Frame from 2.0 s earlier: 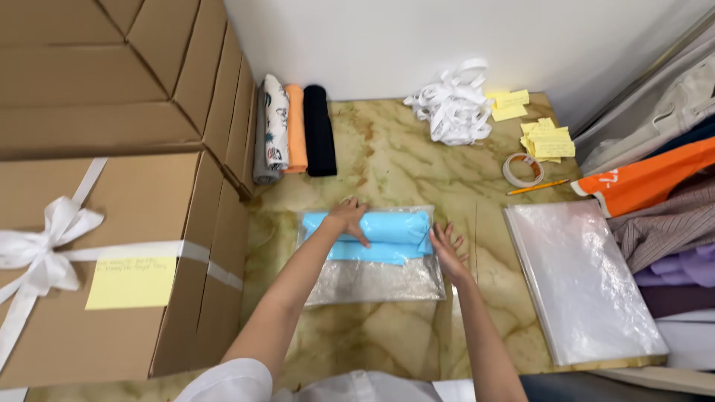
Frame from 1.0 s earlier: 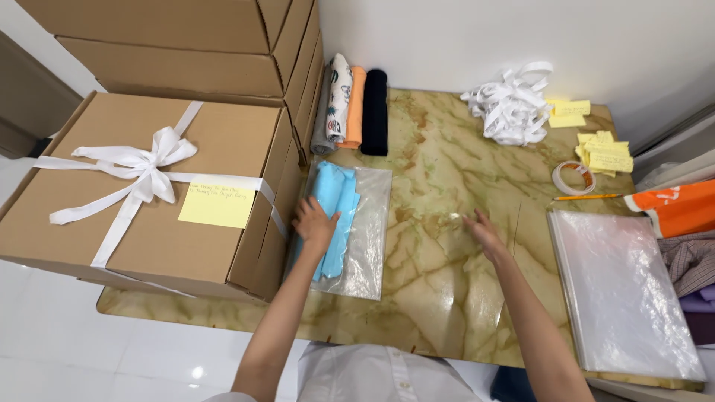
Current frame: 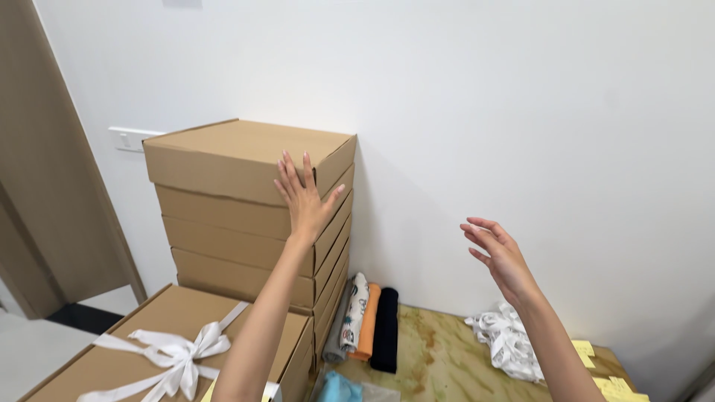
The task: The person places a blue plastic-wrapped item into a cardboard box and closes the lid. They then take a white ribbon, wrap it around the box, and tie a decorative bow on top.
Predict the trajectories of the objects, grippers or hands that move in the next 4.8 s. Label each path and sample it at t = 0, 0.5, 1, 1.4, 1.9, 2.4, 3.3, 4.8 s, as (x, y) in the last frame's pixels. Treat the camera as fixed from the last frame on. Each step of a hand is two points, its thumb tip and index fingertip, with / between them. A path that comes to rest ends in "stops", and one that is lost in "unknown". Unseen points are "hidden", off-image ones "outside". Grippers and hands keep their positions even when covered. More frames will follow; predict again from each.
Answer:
plain cardboard box with hinged lid: (251, 159) (258, 157) (262, 151) (430, 152) (497, 278) (482, 396) outside (494, 399)
left hand: (344, 188)/(306, 152) (340, 216)/(334, 146) (334, 170)/(338, 120) (475, 251)/(497, 237) (411, 289)/(437, 279) outside outside (443, 273)/(445, 257)
right hand: (474, 228)/(468, 220) (461, 225)/(454, 223) (468, 233)/(455, 229) (539, 220)/(523, 224) (623, 397)/(605, 381) outside outside (612, 350)/(597, 342)

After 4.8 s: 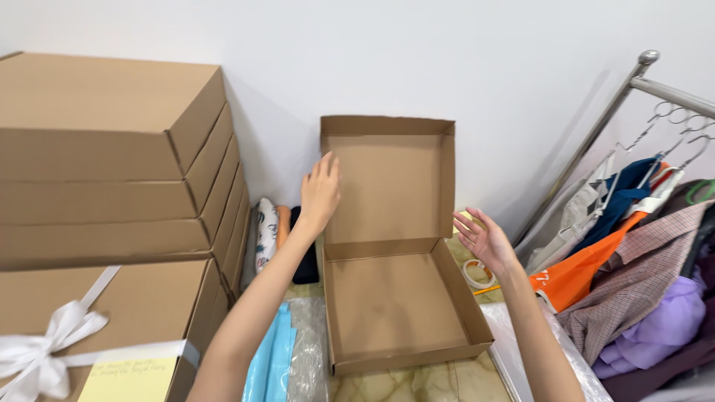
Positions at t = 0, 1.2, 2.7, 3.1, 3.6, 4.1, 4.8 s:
blue item in clear plastic bag: (285, 355) (286, 361) (397, 276) (393, 289) stops
plain cardboard box with hinged lid: (395, 274) (400, 270) (400, 270) (397, 267) (398, 296) (374, 342) (371, 375)
left hand: (336, 178)/(336, 161) (279, 361)/(248, 361) (374, 255)/(369, 241) (326, 209)/(319, 220) (319, 240)/(316, 239) (291, 290)/(289, 299) (271, 343)/(273, 328)
right hand: (477, 211)/(467, 208) (358, 308)/(353, 305) (415, 306)/(417, 311) (458, 288)/(467, 270) (475, 317)/(476, 308) (455, 360)/(458, 352) (455, 301)/(439, 298)

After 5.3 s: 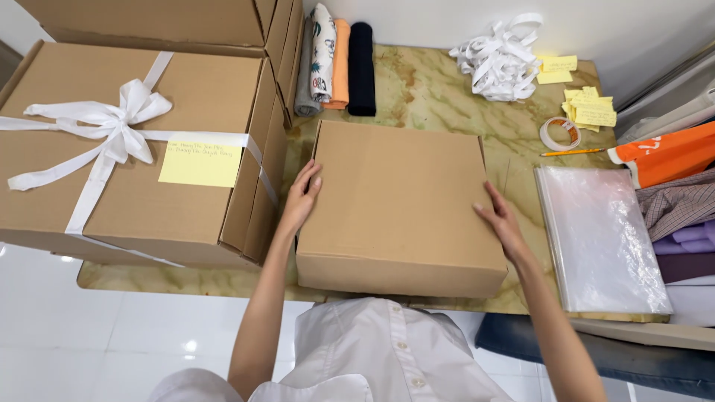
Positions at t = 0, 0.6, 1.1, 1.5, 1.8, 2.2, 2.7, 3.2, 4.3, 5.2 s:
plain cardboard box with hinged lid: (400, 207) (397, 201) (397, 196) (398, 197) (397, 203) (393, 205) (403, 187) (402, 183) (406, 173) (406, 169)
left hand: (321, 180)/(322, 165) (309, 209)/(308, 190) (313, 214)/(303, 192) (304, 199)/(301, 202) (303, 207)/(294, 216) (304, 225)/(299, 237) (324, 205)/(313, 210) (326, 198)/(323, 215) (309, 213)/(311, 209) (318, 220)/(317, 217)
right hand: (473, 208)/(486, 182) (487, 237)/(493, 207) (494, 227)/(502, 209) (500, 239)/(514, 203) (488, 252)/(508, 225) (472, 255)/(483, 239) (476, 225)/(487, 230) (472, 221)/(482, 228) (361, 243)/(340, 205) (471, 163)/(482, 152)

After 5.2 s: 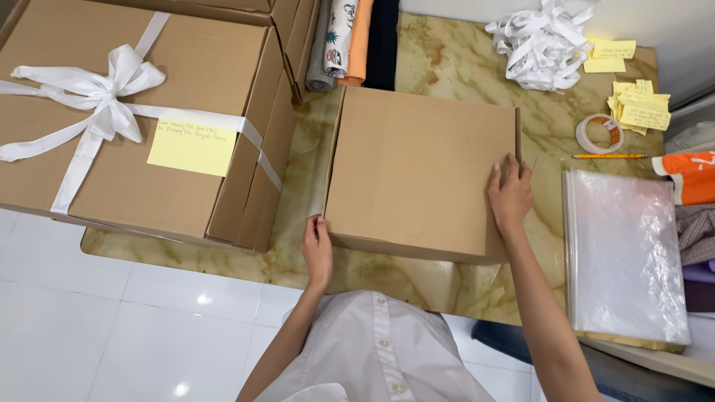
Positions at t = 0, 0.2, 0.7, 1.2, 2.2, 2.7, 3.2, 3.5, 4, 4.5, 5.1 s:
long white ribbon: hidden hidden hidden hidden (499, 65) (484, 27) (496, 39) (512, 55) (438, 14) (495, 35) (437, 37)
left hand: (322, 217)/(321, 212) (341, 178)/(330, 161) (421, 92)/(416, 81) (418, 66)/(418, 65) (503, 57)/(505, 65) (431, 7)/(442, 3) (478, 10)/(481, 11) (524, 55)/(516, 59) outside (509, 40)/(504, 42) (426, 7)/(427, 5)
right hand: (497, 166)/(511, 154) (498, 164)/(511, 152) (527, 112)/(532, 106) (500, 78)/(499, 71) (530, 55)/(528, 66) (543, 34)/(540, 33) (563, 1)/(538, 13) (525, 19)/(518, 26) (550, 27)/(551, 28) (516, 4)/(507, 8) (565, 31)/(562, 31)

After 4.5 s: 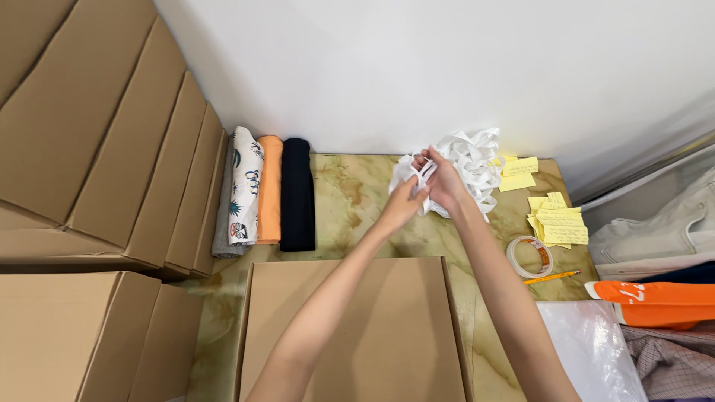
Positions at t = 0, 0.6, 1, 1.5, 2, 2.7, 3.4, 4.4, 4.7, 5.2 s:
long white ribbon: (416, 179) (358, 193) (360, 293) outside outside outside outside outside outside outside
left hand: (429, 188)/(426, 187) (336, 186)/(337, 179) (326, 277)/(333, 269) outside outside outside outside outside outside outside
right hand: (429, 147)/(422, 152) (480, 167)/(477, 169) (449, 265)/(440, 270) outside outside outside outside outside outside outside

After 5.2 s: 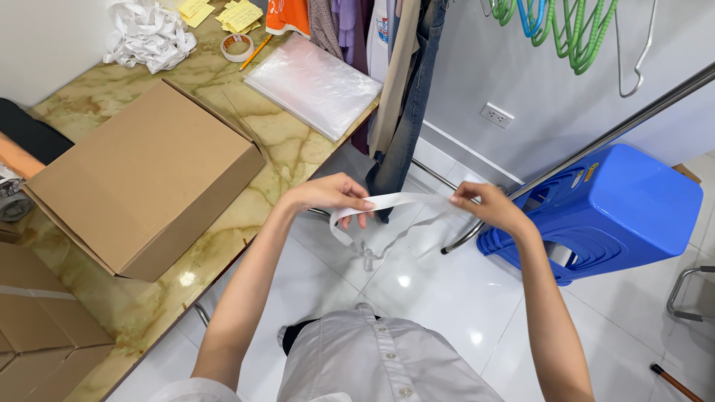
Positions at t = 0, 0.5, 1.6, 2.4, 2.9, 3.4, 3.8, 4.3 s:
long white ribbon: (402, 199) (407, 210) (394, 172) (374, 173) (314, 209) (202, 213) (154, 181) (149, 174)
left hand: (371, 209)/(373, 216) (406, 212)/(406, 221) (320, 168)/(317, 168) (303, 171)/(314, 174) (232, 237)/(227, 252) (117, 281)/(120, 303) (81, 242)/(85, 258) (80, 227)/(80, 242)
right hand: (449, 202)/(453, 203) (410, 202)/(423, 215) (464, 175)/(472, 183) (437, 177)/(429, 188) (394, 161)/(399, 169) (274, 152)/(288, 151) (220, 120)/(235, 115) (208, 122)/(219, 121)

